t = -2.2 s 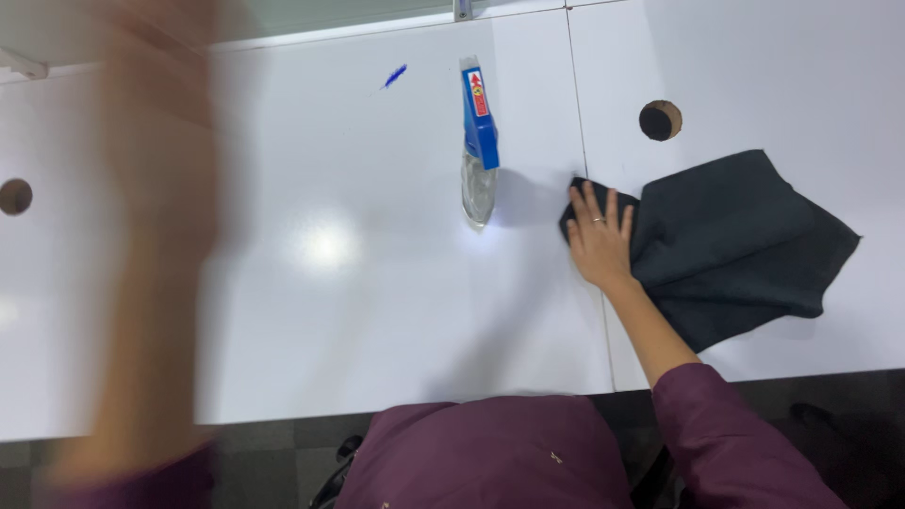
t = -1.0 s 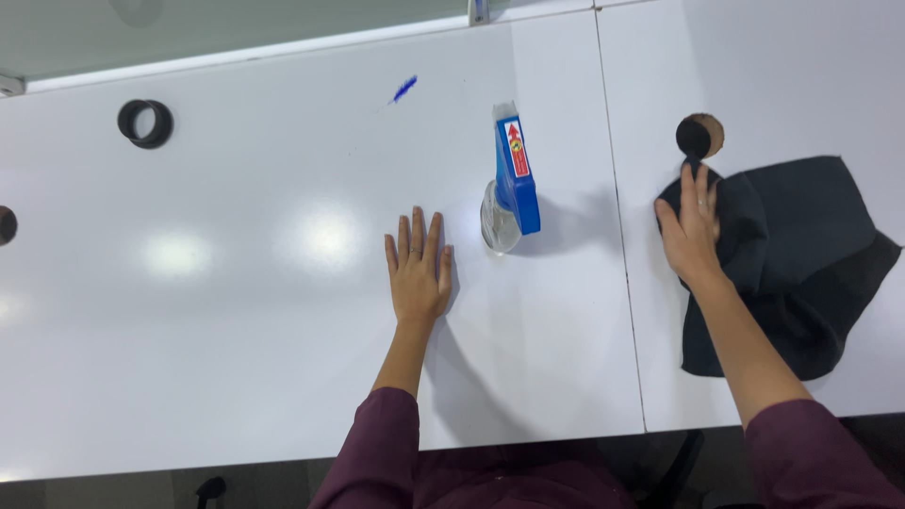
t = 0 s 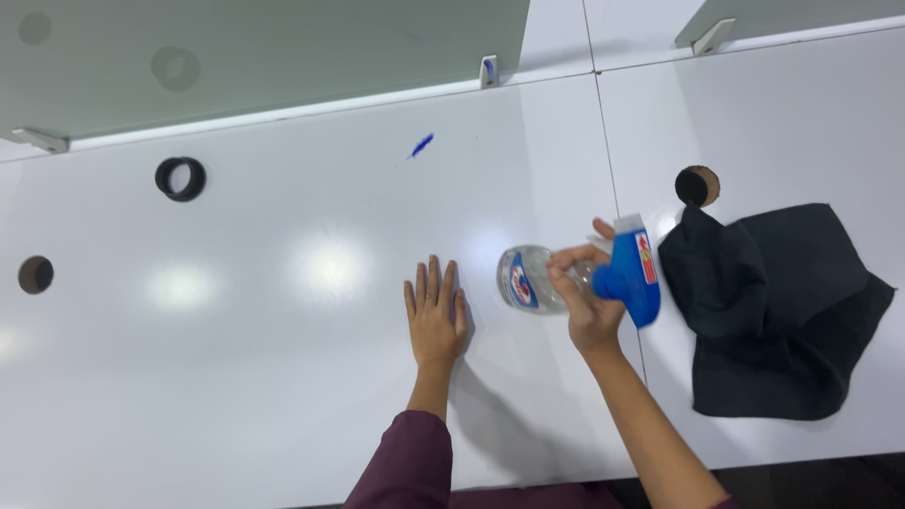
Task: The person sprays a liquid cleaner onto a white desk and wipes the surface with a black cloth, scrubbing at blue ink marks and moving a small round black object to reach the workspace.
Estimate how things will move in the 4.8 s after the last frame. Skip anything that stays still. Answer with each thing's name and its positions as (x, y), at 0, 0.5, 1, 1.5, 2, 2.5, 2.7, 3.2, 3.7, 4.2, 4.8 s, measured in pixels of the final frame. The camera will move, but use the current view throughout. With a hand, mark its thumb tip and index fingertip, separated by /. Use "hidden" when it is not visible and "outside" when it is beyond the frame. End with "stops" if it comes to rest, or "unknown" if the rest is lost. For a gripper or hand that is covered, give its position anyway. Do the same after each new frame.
clear spray bottle with blue trigger head: (566, 279) (548, 274) (566, 315) (649, 354) (686, 353) (679, 310) (679, 309) (718, 394) (758, 459) (747, 484) (689, 343)
left hand: (457, 293)/(451, 261) (461, 285)/(453, 254) (460, 284)/(452, 254) (472, 280)/(443, 247) (500, 307)/(436, 242) (507, 308)/(443, 240) (508, 307)/(443, 239) (510, 301)/(444, 235) (513, 299)/(447, 233) (488, 306)/(465, 271) (477, 327)/(462, 303)
right hand: (554, 268)/(570, 251) (519, 262)/(527, 257) (548, 299)/(546, 292) (643, 306)/(654, 294) (639, 295)/(643, 283) (631, 248)/(633, 234) (633, 247)/(635, 240) (665, 335)/(660, 317) (695, 399)/(693, 388) (670, 447)/(659, 432) (618, 288)/(622, 278)

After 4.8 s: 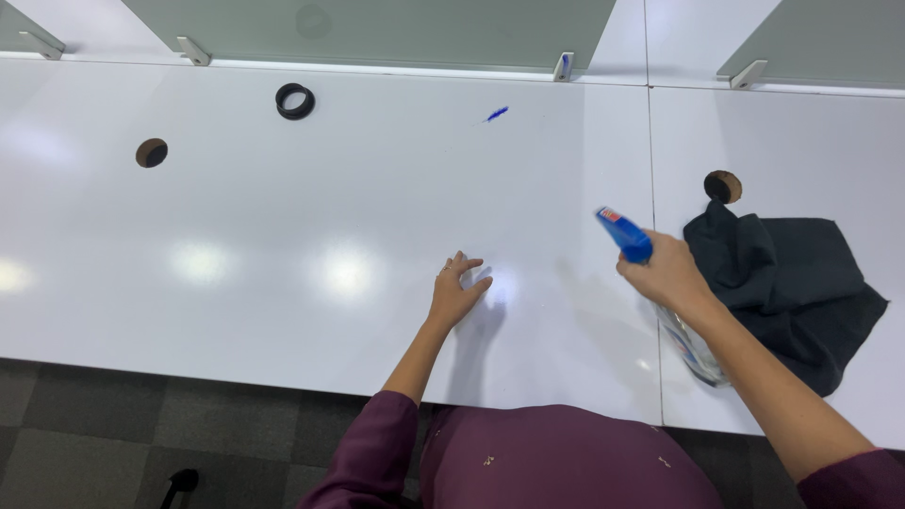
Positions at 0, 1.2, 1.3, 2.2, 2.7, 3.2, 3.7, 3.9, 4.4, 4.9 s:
clear spray bottle with blue trigger head: (673, 318) (355, 217) (335, 221) (302, 226) stops
black cloth: (785, 290) (785, 290) (785, 290) (783, 308) (668, 305) (651, 302) (614, 307) (609, 301) (613, 295) (610, 282)
left hand: (490, 283)/(482, 262) (392, 211)/(356, 205) (372, 211)/(335, 208) (411, 281)/(354, 275) (513, 254)/(523, 266) (507, 246)/(508, 250) (490, 229)/(489, 229) (495, 230)/(494, 227) (529, 264)/(526, 256) (506, 223)/(502, 217)
right hand: (624, 265)/(629, 261) (562, 229)/(575, 264) (591, 241)/(595, 262) (675, 281)/(697, 269) (576, 308)/(572, 298) (616, 380)/(623, 354) (647, 297)/(640, 293) (702, 250)/(702, 237) (666, 235)/(680, 196) (728, 195)/(746, 182)

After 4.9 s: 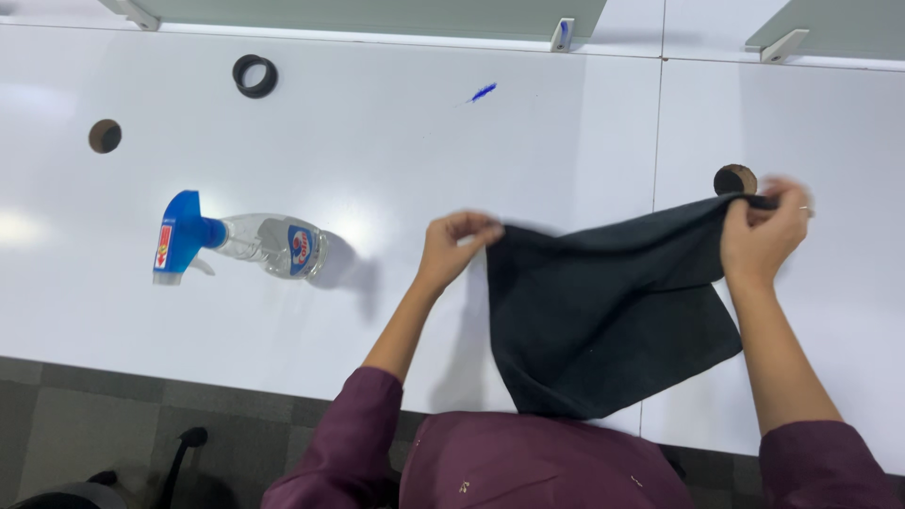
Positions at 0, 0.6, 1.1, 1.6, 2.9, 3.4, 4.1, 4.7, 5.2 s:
black cloth: (611, 311) (582, 265) (593, 193) (548, 190) (555, 199) (540, 191) (540, 168) (507, 152) (562, 185)
left hand: (496, 233)/(492, 225) (372, 125)/(363, 110) (347, 109)/(341, 87) (345, 104)/(339, 82) (351, 106)/(344, 83) (353, 105)/(346, 81) (353, 108)/(344, 82) (356, 109)/(348, 85) (360, 109)/(352, 85)
right hand: (742, 201)/(763, 185) (484, 226)/(487, 193) (538, 118)/(552, 81) (463, 181)/(462, 153) (510, 181)/(508, 158) (481, 151)/(476, 127) (507, 91)/(500, 69) (431, 134)/(415, 106) (526, 115)/(536, 84)

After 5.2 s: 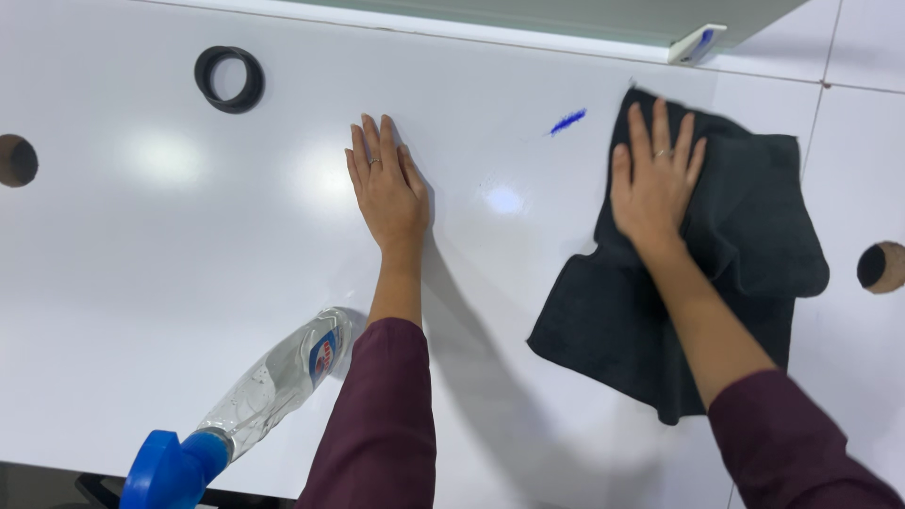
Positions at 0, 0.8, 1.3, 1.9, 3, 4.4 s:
clear spray bottle with blue trigger head: (274, 389) (274, 389) (274, 389) (274, 389) (274, 389) (489, 404)
black cloth: (686, 262) (645, 415) (623, 408) (730, 415) (740, 406) (859, 393)
left hand: (399, 152)/(386, 119) (399, 133)/(381, 101) (415, 249)/(394, 213) (406, 318)/(384, 281) (448, 347)/(439, 310) (540, 432)/(519, 364)
right hand: (617, 152)/(630, 110) (514, 405)/(509, 370) (509, 314)/(518, 274) (694, 338)/(724, 303) (623, 406)/(632, 367) (594, 486)/(607, 340)

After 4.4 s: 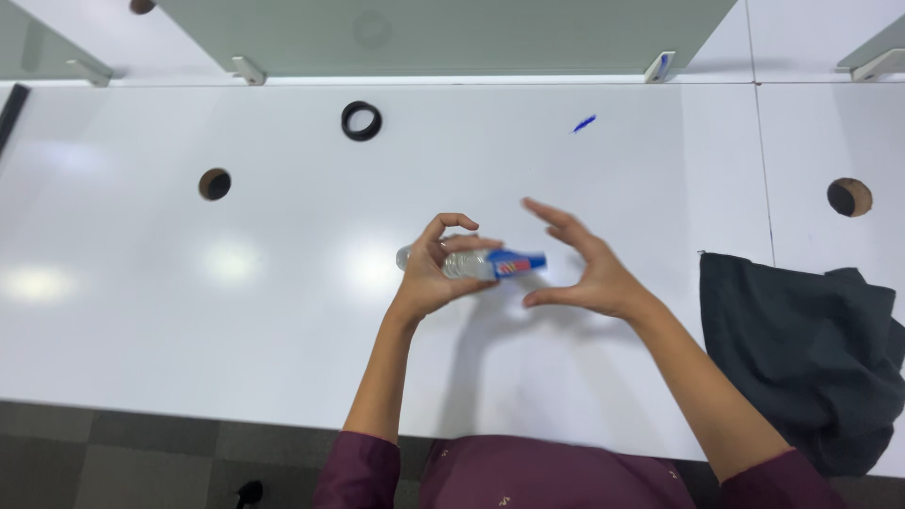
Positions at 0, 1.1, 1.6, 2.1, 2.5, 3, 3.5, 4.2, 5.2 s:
clear spray bottle with blue trigger head: (461, 262) (532, 203) (541, 179) (527, 174) (489, 133) (470, 133) (468, 130) (472, 122) (643, 168)
black plastic grommet ring: (361, 120) (361, 120) (390, 56) (333, 114) (234, 196) (231, 198) (219, 177) (239, 169) (239, 169)
left hand: (495, 282)/(478, 233) (497, 187)/(465, 143) (405, 111)/(393, 75) (333, 141)/(323, 157) (256, 207)/(258, 231) (261, 203)/(221, 195) (250, 173)/(218, 160) (296, 168)/(264, 165) (438, 152)/(427, 131)
right hand: (528, 306)/(528, 210) (515, 234)/(527, 214) (520, 212)/(530, 193) (507, 195)/(516, 183) (468, 114)/(477, 104) (469, 129)/(473, 112) (487, 136)/(491, 112) (484, 125)/(490, 108) (619, 128)/(622, 137)

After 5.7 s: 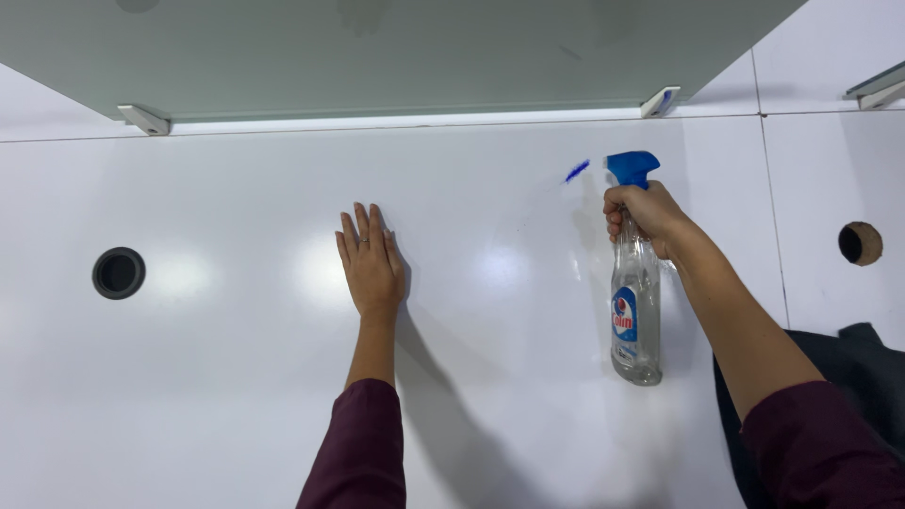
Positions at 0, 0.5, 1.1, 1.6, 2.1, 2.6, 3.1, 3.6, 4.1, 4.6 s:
clear spray bottle with blue trigger head: (635, 283) (630, 301) (607, 365) (489, 437) (348, 346) (300, 343) stops
black cloth: (834, 389) (834, 389) (834, 389) (834, 389) (834, 389) (801, 403) (771, 405) (702, 325) (670, 309) (676, 305)
left hand: (384, 233)/(372, 205) (390, 232)/(373, 204) (513, 321)/(495, 251) (487, 337)/(450, 263) (376, 296)/(343, 269) (384, 301)/(298, 306) (461, 293)/(439, 261) (465, 168)/(459, 137) (452, 162)/(446, 132) (451, 165)/(446, 135)
right hand: (608, 204)/(611, 210) (602, 219)/(604, 226) (544, 279)/(541, 257) (468, 371)/(488, 266) (680, 341)/(697, 302) (702, 355)/(709, 326) (654, 325)/(645, 297) (551, 236)/(542, 214) (542, 193)/(532, 183) (563, 181)/(553, 169)

